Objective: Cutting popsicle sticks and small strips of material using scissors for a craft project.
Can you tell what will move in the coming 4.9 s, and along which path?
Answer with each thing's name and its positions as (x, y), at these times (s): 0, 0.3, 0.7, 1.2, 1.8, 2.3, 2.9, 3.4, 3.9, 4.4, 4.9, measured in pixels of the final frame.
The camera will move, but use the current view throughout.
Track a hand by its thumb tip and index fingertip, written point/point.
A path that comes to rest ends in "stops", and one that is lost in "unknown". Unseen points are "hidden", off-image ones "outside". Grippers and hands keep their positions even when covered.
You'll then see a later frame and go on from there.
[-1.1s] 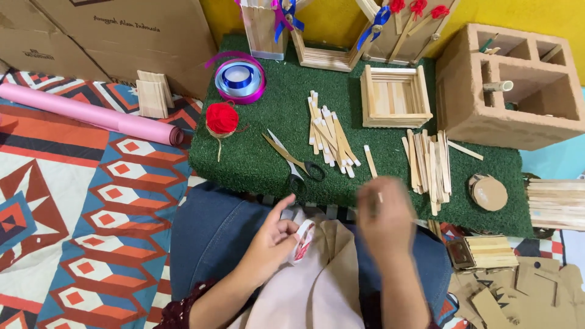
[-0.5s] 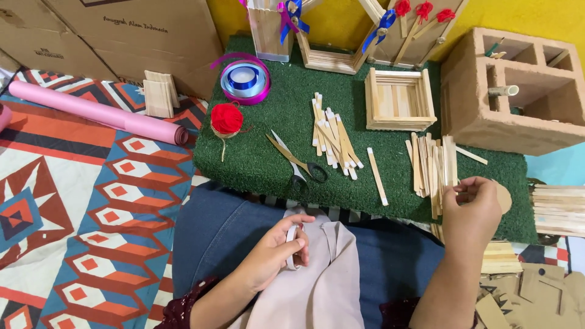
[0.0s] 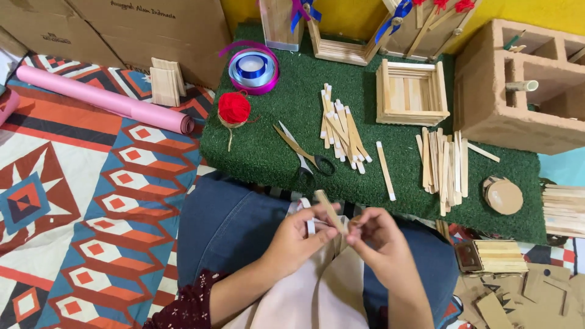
black-handled scissors: (303, 154) (303, 154) (303, 154) (303, 154) (303, 154) (303, 154) (303, 154) (309, 162) (335, 236) (334, 249) (336, 252)
white tape roll: (308, 218) (296, 212) (291, 212) (288, 211) (290, 213) (301, 225) (293, 220) (296, 221) (296, 228) (299, 249) (299, 251)
wooden popsicle stick: (332, 213) (311, 210) (307, 211) (306, 215) (307, 224) (396, 173) stops
left hand: (335, 236)/(339, 207) (318, 221)/(324, 214) (314, 222)/(320, 217) (315, 227)/(318, 224) (317, 233)/(321, 224) (306, 246)/(322, 209) (292, 237)/(293, 213) (292, 241)/(297, 217) (294, 237)/(300, 216) (300, 254)/(310, 235) (300, 258)/(310, 240)
right hand: (349, 242)/(358, 223) (350, 237)/(352, 230) (338, 236)/(337, 232) (336, 234)/(337, 232) (340, 238)/(359, 217) (406, 205)/(412, 202) (382, 192)/(386, 191) (324, 188)/(327, 164) (339, 267)/(338, 227) (349, 268)/(336, 246) (341, 268)/(339, 253)

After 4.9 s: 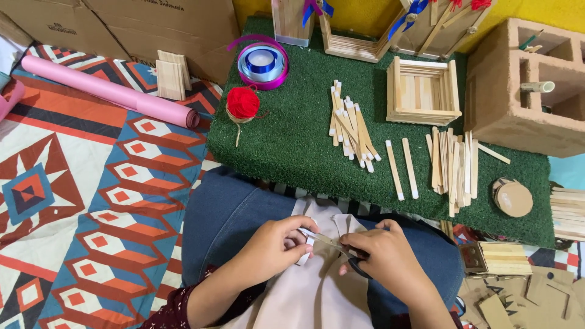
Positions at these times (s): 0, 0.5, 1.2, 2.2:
black-handled scissors: (342, 249) (342, 204) (309, 156) (312, 155)
white tape roll: (305, 247) (295, 237) (302, 234) (299, 232)
left hand: (307, 254)/(317, 236) (293, 245)/(299, 222) (292, 229)/(295, 201) (309, 230)/(316, 209)
right hand: (346, 265)/(344, 250) (359, 230)/(355, 200) (317, 188)/(311, 178) (414, 192)/(422, 183)

